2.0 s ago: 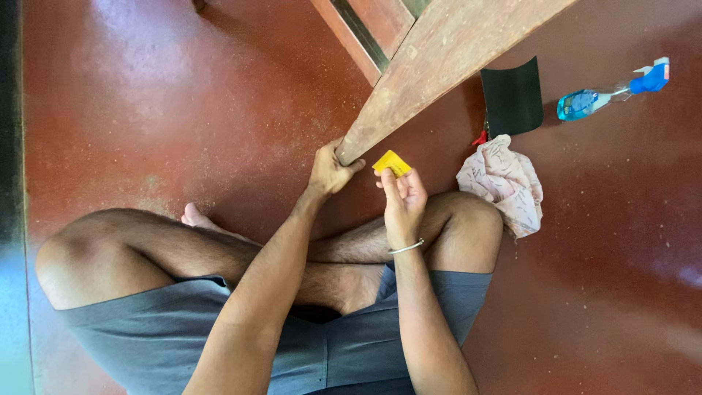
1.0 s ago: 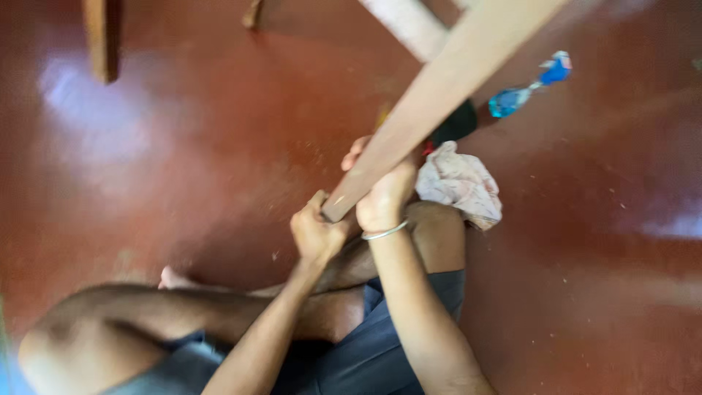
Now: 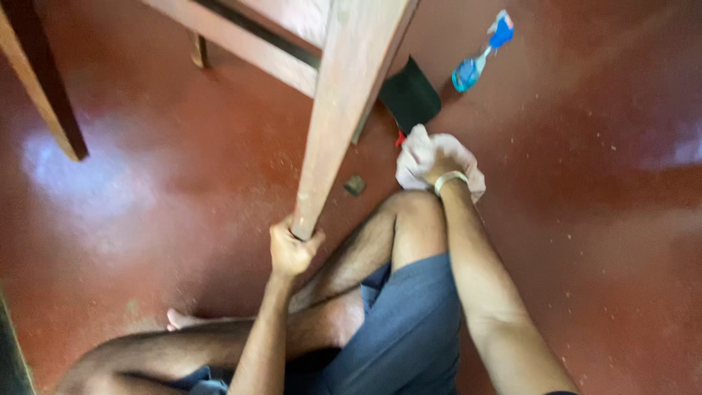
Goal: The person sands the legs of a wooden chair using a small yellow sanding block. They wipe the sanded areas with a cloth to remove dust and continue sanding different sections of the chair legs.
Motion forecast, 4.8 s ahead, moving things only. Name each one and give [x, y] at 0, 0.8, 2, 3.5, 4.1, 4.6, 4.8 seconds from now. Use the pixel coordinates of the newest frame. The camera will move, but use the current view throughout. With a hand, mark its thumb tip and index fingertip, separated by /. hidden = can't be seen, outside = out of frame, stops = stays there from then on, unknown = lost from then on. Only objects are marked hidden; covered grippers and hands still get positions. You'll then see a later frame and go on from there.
wooden chair: [324, 60] outside [286, 9] [323, 44] [348, 89] [372, 87] [375, 89]
pale pink patterned cloth: [437, 162] outside hidden [469, 195] stops
left hand: [320, 231]/[313, 231] [326, 222]/[318, 218] [330, 219]/[322, 200] [324, 216]/[315, 208] [330, 215]/[321, 204] [334, 208]/[323, 200] [336, 206]/[325, 200]
right hand: [429, 173]/[432, 164] outside unknown

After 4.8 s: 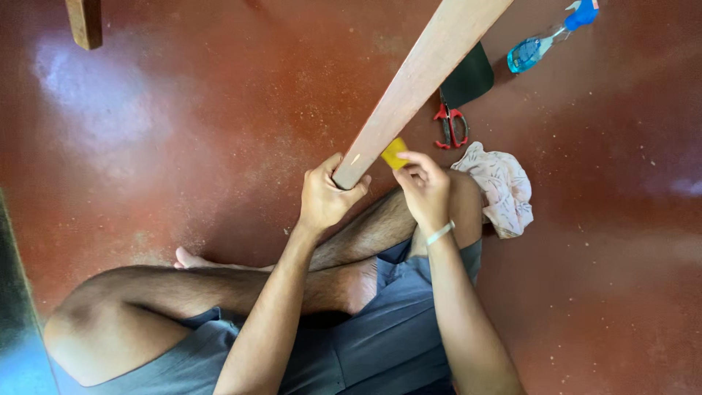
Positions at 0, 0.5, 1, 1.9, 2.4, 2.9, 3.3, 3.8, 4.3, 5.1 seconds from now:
wooden chair: [433, 60] [443, 56] [464, 64] [466, 45] [466, 37] [459, 43] [458, 36] [455, 37] [458, 33] outside
small yellow sandpaper piece: [394, 153] [359, 176] [393, 176] [376, 158] [367, 177] [392, 168] [403, 166] [404, 133] [420, 117] [456, 117]
left hand: [367, 180]/[355, 172] [372, 176]/[356, 171] [396, 192]/[378, 184] [398, 184]/[385, 172] [399, 184]/[384, 171] [395, 182]/[385, 173] [395, 181]/[384, 175] [396, 184]/[385, 173] [396, 184]/[382, 176] [388, 192]/[376, 187]
right hand: [394, 169]/[397, 154] [373, 174]/[385, 166] [395, 167]/[413, 174] [407, 157]/[398, 150] [388, 170]/[381, 166] [404, 170]/[399, 168] [409, 165]/[404, 161] [401, 148]/[397, 142] [420, 129]/[415, 130] [425, 137]/[423, 132]

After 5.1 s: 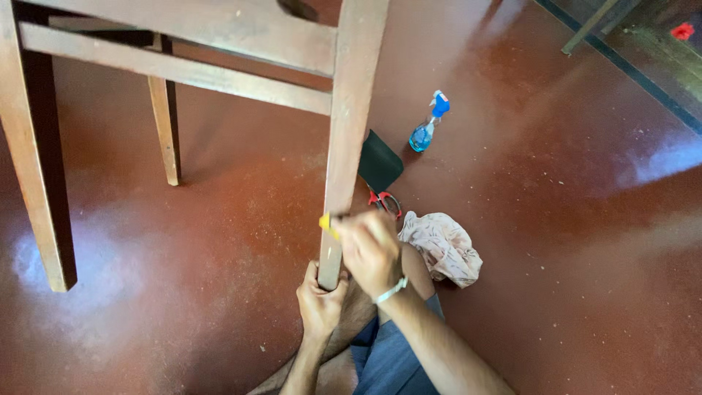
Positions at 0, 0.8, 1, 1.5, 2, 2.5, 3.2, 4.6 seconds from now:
wooden chair: [241, 49] [238, 54] [236, 58] [229, 66] [181, 63] [192, 74] [198, 125] [142, 158]
small yellow sandpaper piece: [327, 224] [355, 216] [362, 214] [380, 208] [332, 256] [322, 227] [312, 132] [217, 257]
left hand: [344, 273]/[333, 273] [339, 277]/[329, 278] [338, 277]/[328, 277] [335, 284]/[325, 284] [276, 308]/[268, 292] [278, 304]/[265, 284] [278, 304]/[268, 296] [246, 311]/[225, 302]
right hand: [343, 227]/[338, 225] [403, 149]/[352, 133] [401, 161]/[346, 144] [375, 203]/[378, 172] [334, 246]/[331, 245] [322, 219]/[321, 215] [315, 138]/[319, 131] [218, 255]/[235, 246]

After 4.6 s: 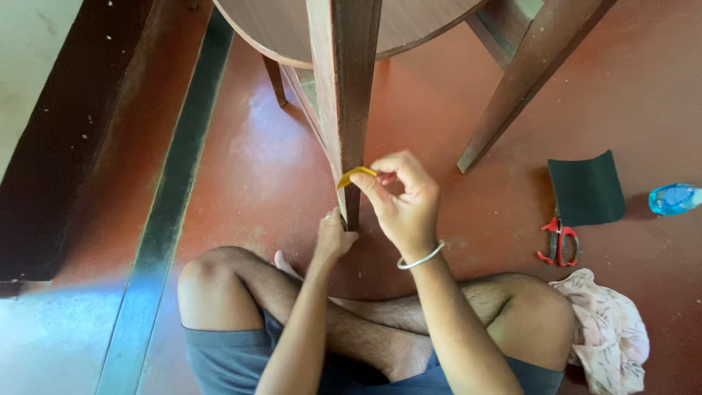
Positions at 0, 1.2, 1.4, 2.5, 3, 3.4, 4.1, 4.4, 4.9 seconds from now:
wooden chair: [356, 55] outside stops
small yellow sandpaper piece: [355, 174] [360, 134] [346, 169] [346, 137] [358, 121] [332, 155] [328, 136] [336, 166] [342, 182]
left hand: [354, 230]/[345, 212] [302, 157]/[322, 104] [306, 160]/[320, 109] [303, 157]/[313, 112] [310, 158]/[315, 113] [302, 162]/[315, 114] [295, 165]/[316, 113] [291, 175]/[315, 114] [296, 181]/[331, 117]
right hand: [357, 174]/[374, 175] [360, 137]/[392, 142] [349, 158]/[375, 158] [343, 126]/[375, 122] [369, 114]/[388, 108] [341, 141]/[366, 136] [339, 122]/[368, 123] [341, 156]/[364, 162] [347, 180]/[368, 187]

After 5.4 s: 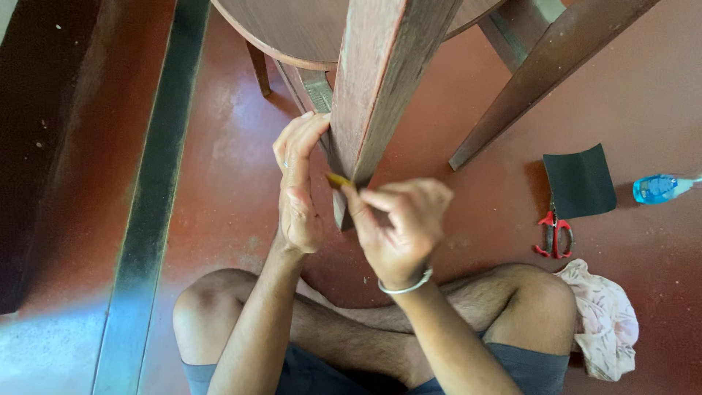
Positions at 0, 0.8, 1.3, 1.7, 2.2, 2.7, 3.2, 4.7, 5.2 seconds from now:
small yellow sandpaper piece: [339, 181] [371, 163] [358, 202] [356, 205] [342, 200] [316, 196] [321, 190] [321, 205] [327, 196]
left hand: [291, 192]/[325, 118] [296, 194]/[332, 123] [304, 196]/[329, 118] [341, 212]/[333, 168] [356, 213]/[333, 197] [331, 225]/[313, 198] [326, 225]/[320, 193] [323, 224]/[317, 184] [319, 224]/[315, 180]
right hand: [346, 187]/[365, 196] [377, 160]/[401, 181] [364, 193]/[382, 195] [360, 197]/[379, 198] [347, 191]/[365, 193] [321, 187]/[344, 184] [329, 187]/[348, 183] [323, 200]/[342, 199] [330, 196]/[350, 196]

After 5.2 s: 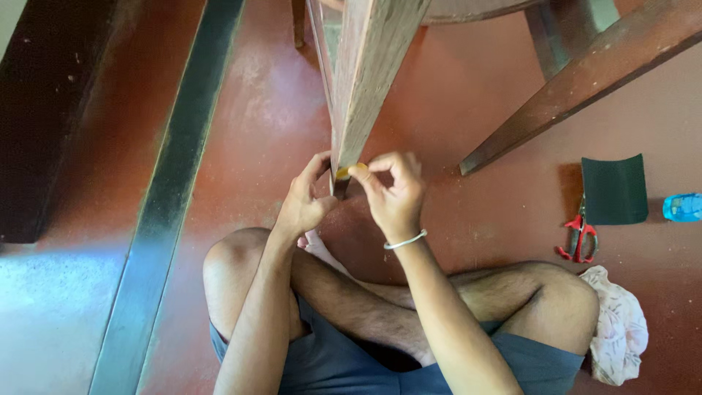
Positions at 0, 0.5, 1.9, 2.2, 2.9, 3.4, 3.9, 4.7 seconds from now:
small yellow sandpaper piece: [349, 171] [340, 181] [328, 183] [327, 175] [334, 173] [344, 178] [324, 196] [327, 194]
left hand: [333, 199]/[336, 154] [334, 201]/[337, 157] [336, 203]/[336, 153] [325, 198]/[329, 149] [310, 185]/[305, 148] [303, 190]/[313, 153] [303, 187]/[312, 155] [241, 166]/[244, 155]
right hand: [351, 172]/[371, 174] [343, 180]/[362, 180] [331, 181]/[348, 185] [329, 182]/[345, 189] [338, 183]/[351, 189] [337, 181]/[353, 186] [329, 191]/[346, 193] [327, 191]/[344, 192]

